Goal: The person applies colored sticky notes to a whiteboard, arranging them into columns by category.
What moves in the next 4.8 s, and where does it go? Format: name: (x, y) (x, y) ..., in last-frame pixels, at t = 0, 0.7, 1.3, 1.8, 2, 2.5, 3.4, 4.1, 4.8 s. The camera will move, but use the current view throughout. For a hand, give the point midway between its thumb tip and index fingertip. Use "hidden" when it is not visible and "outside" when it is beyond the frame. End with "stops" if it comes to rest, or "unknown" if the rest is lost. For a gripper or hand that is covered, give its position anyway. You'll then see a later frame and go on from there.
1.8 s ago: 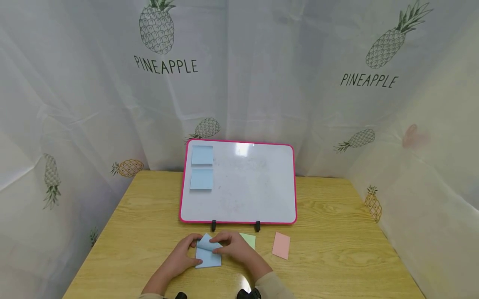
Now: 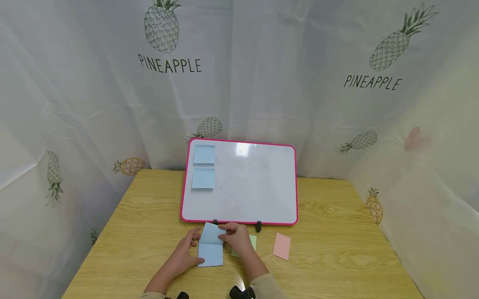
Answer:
blue sticky note: (213, 233) (214, 228) (215, 223) (216, 217) (215, 215) (208, 210) (202, 204) stops
left hand: (203, 248) (203, 247) (203, 247) (205, 250) (202, 241) (198, 210) (194, 208) stops
right hand: (218, 235) (221, 231) (224, 224) (224, 217) (223, 212) (217, 206) (210, 213) (207, 214) (204, 209)

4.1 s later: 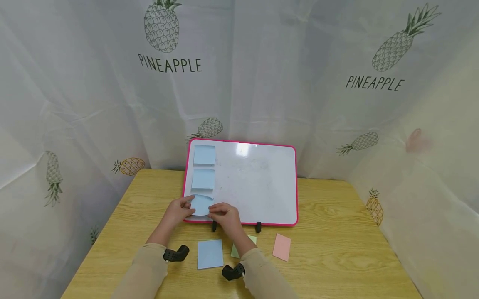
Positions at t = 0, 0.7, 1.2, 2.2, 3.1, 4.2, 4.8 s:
green sticky note: (239, 248) (239, 248) (239, 248) (239, 248) (239, 248) (239, 248) (251, 253)
green sticky note pad: (239, 248) (239, 248) (239, 248) (239, 248) (239, 248) (239, 248) (251, 254)
left hand: (193, 206) (195, 207) (199, 207) (198, 213) (220, 223) (234, 259) (235, 258)
right hand: (207, 215) (204, 210) (205, 209) (212, 210) (231, 224) (242, 260) (243, 258)

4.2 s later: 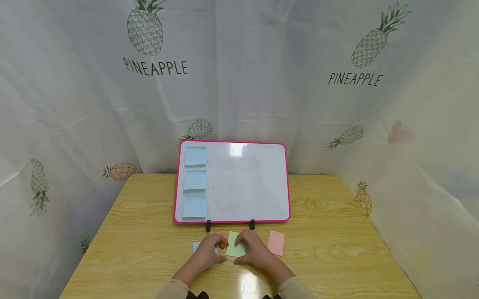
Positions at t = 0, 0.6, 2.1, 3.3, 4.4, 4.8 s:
green sticky note: (237, 244) (237, 244) (237, 243) (240, 242) (240, 235) (240, 233)
green sticky note pad: (237, 245) (237, 245) (237, 250) (236, 259) (237, 256) (237, 255)
right hand: (235, 258) (236, 255) (240, 246) (245, 247) (249, 238) (251, 236)

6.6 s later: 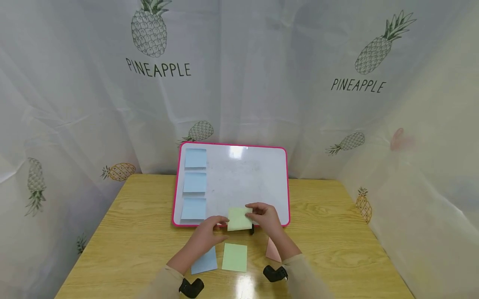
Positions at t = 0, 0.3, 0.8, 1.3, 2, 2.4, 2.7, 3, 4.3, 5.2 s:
green sticky note: (239, 218) (236, 210) (232, 194) (231, 171) (226, 160) stops
left hand: (229, 233) (227, 211) (223, 193) (222, 172) (219, 161) (218, 160) (218, 159) (217, 158) (221, 161) (221, 166)
right hand: (247, 214) (243, 206) (239, 189) (236, 177) (231, 168) (230, 167) (230, 167) (231, 167) (230, 162) (235, 163)

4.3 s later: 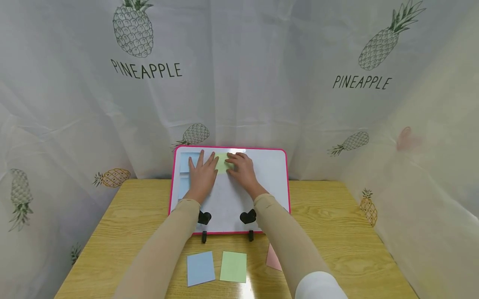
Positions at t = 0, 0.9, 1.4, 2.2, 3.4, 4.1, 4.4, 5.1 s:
left hand: (218, 165) (217, 170) (219, 181) (226, 219) (225, 270) (225, 277) (226, 277) (225, 270)
right hand: (227, 165) (232, 167) (231, 183) (232, 221) (234, 275) (233, 280) (234, 279) (236, 267)

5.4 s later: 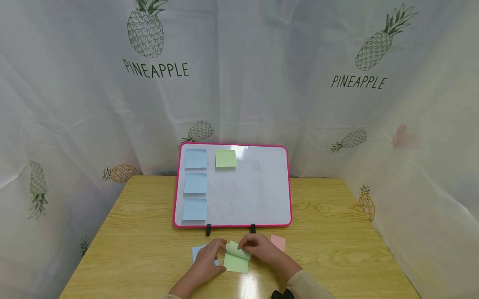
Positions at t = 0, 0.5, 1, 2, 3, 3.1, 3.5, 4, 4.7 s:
green sticky note: (237, 250) (239, 250) (238, 250) (240, 243) (242, 238) (242, 238) (242, 234) (244, 228) (235, 212)
left hand: (226, 266) (230, 271) (231, 271) (232, 270) (231, 268) (231, 268) (231, 268) (230, 269) (226, 213)
right hand: (241, 252) (242, 253) (244, 252) (249, 242) (251, 237) (251, 236) (251, 232) (253, 227) (244, 209)

